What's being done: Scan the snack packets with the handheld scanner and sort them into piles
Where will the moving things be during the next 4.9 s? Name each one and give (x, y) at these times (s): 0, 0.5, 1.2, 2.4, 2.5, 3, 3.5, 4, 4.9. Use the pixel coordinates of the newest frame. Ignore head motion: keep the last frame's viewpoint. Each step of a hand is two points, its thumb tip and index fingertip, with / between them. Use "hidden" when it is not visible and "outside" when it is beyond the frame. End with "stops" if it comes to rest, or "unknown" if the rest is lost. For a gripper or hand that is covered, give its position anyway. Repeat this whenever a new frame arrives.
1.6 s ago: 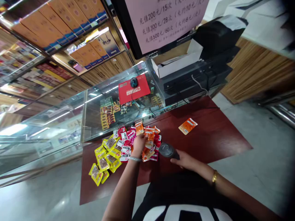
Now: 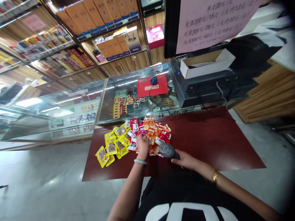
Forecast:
handheld barcode scanner: (168, 151) (179, 151) (195, 140) (190, 144) (190, 145) (188, 146) (188, 149) (199, 144) (197, 142)
orange snack packet: hidden hidden hidden hidden (172, 129) (176, 125) (176, 125) (178, 124) (183, 127)
red and white snack packet: hidden hidden hidden hidden hidden (169, 142) (174, 136) (204, 146) (204, 146)
left hand: (148, 136)/(146, 135) (163, 141)/(158, 137) unknown
right hand: (171, 161)/(168, 155) (180, 159)/(178, 154) (194, 147)/(192, 145) (189, 151)/(188, 149) (189, 152)/(189, 149) (188, 154)/(186, 151) (190, 157)/(186, 152) (201, 151)/(199, 152) (197, 149)/(195, 150)

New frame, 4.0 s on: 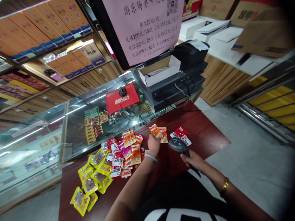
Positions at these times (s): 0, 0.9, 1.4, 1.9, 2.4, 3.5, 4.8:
handheld barcode scanner: (178, 146) (175, 146) (168, 156) (166, 156) (168, 156) (164, 157) (158, 150)
orange snack packet: (156, 131) (163, 131) (164, 135) stops
magenta snack packet: hidden hidden (149, 163) (155, 165) (155, 151) (170, 143) hidden
orange snack packet: hidden hidden hidden hidden hidden (148, 158) (173, 144)
left hand: (161, 136)/(157, 137) (162, 134)/(160, 133) (145, 160)/(144, 154) (154, 162)/(148, 156) (153, 154)/(150, 150) (147, 159)/(145, 156) (140, 148)/(138, 144)
right hand: (180, 154)/(180, 154) (176, 154)/(177, 154) (169, 166)/(170, 161) (168, 167)/(168, 161) (168, 166)/(169, 160) (165, 167)/(165, 161) (158, 158)/(159, 153)

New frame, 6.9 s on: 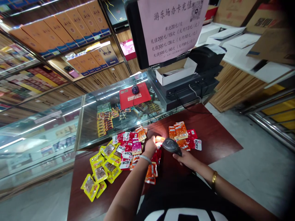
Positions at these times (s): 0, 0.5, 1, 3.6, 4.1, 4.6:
red and white snack packet: (159, 141) (174, 133) (174, 133) hidden hidden hidden
magenta snack packet: (136, 147) (136, 147) hidden (173, 135) stops
red and white snack packet: hidden hidden (158, 154) (158, 154) (158, 151) (161, 144)
left hand: (160, 143)/(157, 140) (162, 133)/(158, 130) (146, 139)/(140, 136) (164, 141)/(162, 139) (159, 153)/(156, 150) (161, 146)/(160, 144)
right hand: (171, 155)/(171, 150) (174, 153)/(175, 152) (171, 155)/(172, 152) (174, 159)/(172, 154) (174, 159)/(175, 156) (176, 157)/(176, 155)

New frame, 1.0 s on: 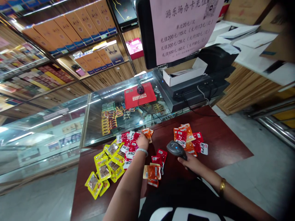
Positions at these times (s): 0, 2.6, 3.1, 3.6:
red and white snack packet: (161, 155) (161, 155) (162, 153) (165, 146)
left hand: (150, 140)/(144, 136) (169, 143)/(167, 141) (163, 154)/(160, 151) (166, 148)/(164, 146)
right hand: (176, 158)/(177, 155) (180, 163)/(177, 157) (180, 163)/(180, 159) (182, 161)/(182, 158)

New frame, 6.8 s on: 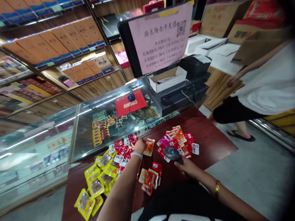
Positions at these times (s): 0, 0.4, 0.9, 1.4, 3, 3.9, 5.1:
handheld barcode scanner: (172, 154) (173, 158) (173, 159) (172, 157) (171, 153) (166, 159) (168, 158)
orange snack packet: (149, 147) (152, 146) (153, 147) (167, 139) hidden hidden hidden
orange snack packet: (150, 180) (150, 180) (150, 180) (150, 180) (150, 180) (151, 165) hidden
orange snack packet: hidden hidden hidden hidden (157, 189) (157, 189) (151, 165)
left hand: (146, 143)/(144, 143) (152, 150)/(148, 146) (153, 149)/(148, 146) (160, 143)/(158, 141) unknown
right hand: (173, 163)/(174, 160) (174, 166)/(174, 162) (174, 169)/(175, 164) (173, 167)/(173, 162) (172, 162)/(174, 160) (168, 169)/(167, 164) (170, 167)/(171, 164)

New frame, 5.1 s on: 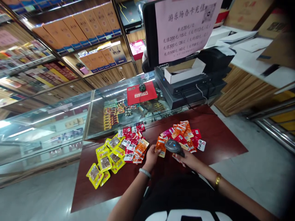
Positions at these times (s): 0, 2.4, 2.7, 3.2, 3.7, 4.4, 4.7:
handheld barcode scanner: (174, 147) (157, 141) (158, 138) (158, 137) (160, 140) stops
orange snack packet: (142, 147) (149, 140) (166, 133) (166, 133) (166, 133) hidden hidden
red and white snack packet: (139, 128) (139, 128) (139, 128) (139, 128) (143, 128) (147, 132) (150, 135)
left hand: (161, 150)/(159, 147) (152, 140)/(153, 140) (136, 129)/(137, 127) (140, 133)/(140, 129) (145, 133)/(140, 128) (143, 136)/(142, 134) (147, 139)/(146, 137)
right hand: (175, 155)/(175, 153) (157, 146)/(160, 148) (158, 142)/(160, 145) (158, 142)/(160, 144) (159, 145)/(161, 146) stops

